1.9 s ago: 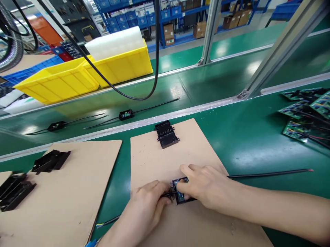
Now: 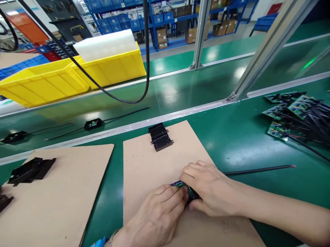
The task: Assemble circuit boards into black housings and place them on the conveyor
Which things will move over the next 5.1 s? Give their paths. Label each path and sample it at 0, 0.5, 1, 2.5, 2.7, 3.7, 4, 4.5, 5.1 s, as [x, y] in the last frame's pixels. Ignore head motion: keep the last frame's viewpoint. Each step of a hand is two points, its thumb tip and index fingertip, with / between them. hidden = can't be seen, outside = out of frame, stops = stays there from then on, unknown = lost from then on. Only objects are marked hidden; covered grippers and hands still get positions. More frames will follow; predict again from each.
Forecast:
black housing with wired circuit board: [185, 191] [184, 190] [183, 194] [157, 168] [158, 88] [140, 103] stops
black plastic housing: [157, 131] [157, 131] [157, 131] [157, 131] [157, 131] [163, 133] [170, 163] [172, 166] [174, 170]
black plastic housing: [162, 142] [162, 142] [162, 142] [162, 142] [162, 142] [166, 145] [176, 179] [177, 186] [178, 196]
left hand: [178, 210]/[190, 200] [181, 210]/[190, 203] [178, 210]/[188, 205] [145, 172]/[143, 152] [136, 109]/[134, 99] [165, 155]/[165, 135] [172, 182]/[169, 160] outside/[312, 147] unknown
right hand: [192, 204]/[188, 190] [207, 187]/[200, 181] [208, 191]/[204, 196] [210, 140]/[203, 144] [220, 93]/[210, 88] [287, 112]/[292, 108] [313, 104]/[312, 105] unknown

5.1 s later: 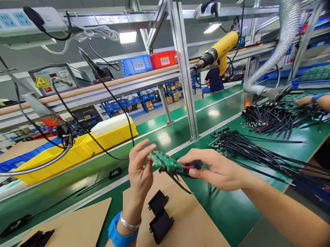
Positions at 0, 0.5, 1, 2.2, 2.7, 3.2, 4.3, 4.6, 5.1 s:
black plastic housing: [158, 202] [158, 202] [158, 202] [158, 202] [158, 202] [158, 202] [155, 202] [155, 206] [155, 212]
green circuit board with cables: [161, 158] [160, 160] [154, 160] outside outside [172, 231] [155, 204] [155, 207] [156, 213]
green circuit board with cables: [167, 163] [167, 163] hidden outside outside outside stops
green circuit board with cables: [173, 167] [172, 167] hidden hidden hidden outside stops
left hand: [155, 157]/[156, 150] [179, 174]/[167, 151] unknown
right hand: [190, 170]/[178, 164] [186, 169]/[175, 164] [193, 167]/[195, 170] outside/[185, 242] outside [177, 218]/[178, 221] [159, 201]/[155, 202] [159, 204]/[158, 204] [162, 207]/[159, 208]

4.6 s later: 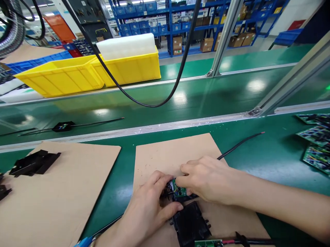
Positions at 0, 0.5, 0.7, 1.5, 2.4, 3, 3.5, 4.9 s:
black plastic housing: [180, 189] [180, 197] [180, 197] [181, 199] [180, 202] [192, 200] [188, 196] [193, 195]
green circuit board with cables: [179, 189] [180, 197] [179, 197] [180, 199] [180, 201] [193, 198] [188, 196] [195, 196]
left hand: [177, 204]/[175, 180] [179, 213]/[176, 184] [178, 213]/[176, 184] [170, 203]/[161, 218] [161, 211]/[168, 200] [176, 226]/[196, 210] [172, 214]/[188, 200] [171, 220]/[196, 192]
right hand: [187, 189]/[186, 190] [191, 194]/[187, 195] [189, 193]/[186, 197] [190, 196]/[187, 199] [181, 197]/[177, 194] [203, 215]/[189, 185] [214, 187]/[215, 191] [197, 186]/[203, 190]

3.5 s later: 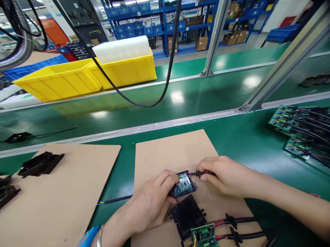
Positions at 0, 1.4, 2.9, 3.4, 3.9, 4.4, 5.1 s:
black plastic housing: [182, 184] [192, 183] [190, 182] [188, 187] [180, 165] [121, 122] [121, 122]
green circuit board with cables: [182, 184] [194, 183] [192, 183] [189, 188] [180, 165] [121, 122] [121, 122]
green circuit board with cables: [203, 233] [203, 233] [203, 233] [203, 233] [203, 233] [203, 233] [193, 211]
left hand: [168, 200]/[182, 188] [168, 206]/[190, 181] [175, 205]/[188, 180] [168, 207]/[189, 182] [169, 174]/[171, 149] [169, 147]/[170, 138] [193, 219]/[193, 219]
right hand: [205, 175]/[205, 179] [190, 176]/[195, 179] [194, 179]/[194, 182] [195, 180]/[191, 178] [189, 156]/[186, 155] [206, 148]/[203, 148] [213, 210]/[213, 217]

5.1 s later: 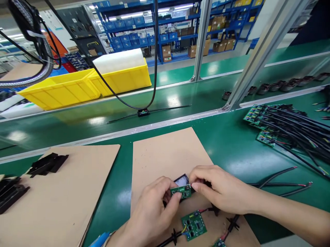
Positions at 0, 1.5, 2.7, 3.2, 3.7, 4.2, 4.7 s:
black plastic housing: [180, 184] [177, 191] [181, 190] [182, 187] [182, 185] stops
left hand: [178, 192]/[179, 193] [163, 198]/[167, 203] [162, 190]/[165, 199] [174, 206]/[186, 193] [173, 201]/[183, 197] [173, 205]/[184, 195] [175, 198]/[184, 194]
right hand: [194, 185]/[193, 190] [181, 185]/[180, 190] [171, 192]/[170, 183] [188, 202]/[183, 184] [194, 199]/[184, 176] [193, 181]/[198, 189] [193, 181]/[200, 188]

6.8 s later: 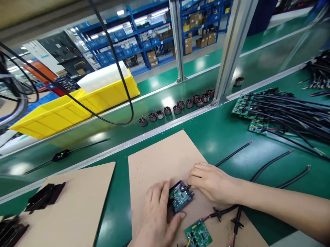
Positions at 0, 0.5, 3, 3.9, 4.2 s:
black plastic housing: [180, 196] [119, 130] [53, 160] stops
green circuit board with cables: [180, 196] [119, 130] [53, 160] stops
black plastic housing: hidden hidden [173, 194] [173, 193] [173, 201]
black plastic housing: hidden hidden [140, 190] [139, 186] [155, 182]
left hand: [175, 211]/[172, 183] [121, 134]/[119, 126] [142, 196]/[140, 183] [145, 192]/[142, 179] [157, 190]/[158, 177]
right hand: [195, 186]/[193, 189] [183, 108]/[179, 108] [115, 137]/[114, 132] [176, 196]/[168, 184] [182, 212]/[182, 202]

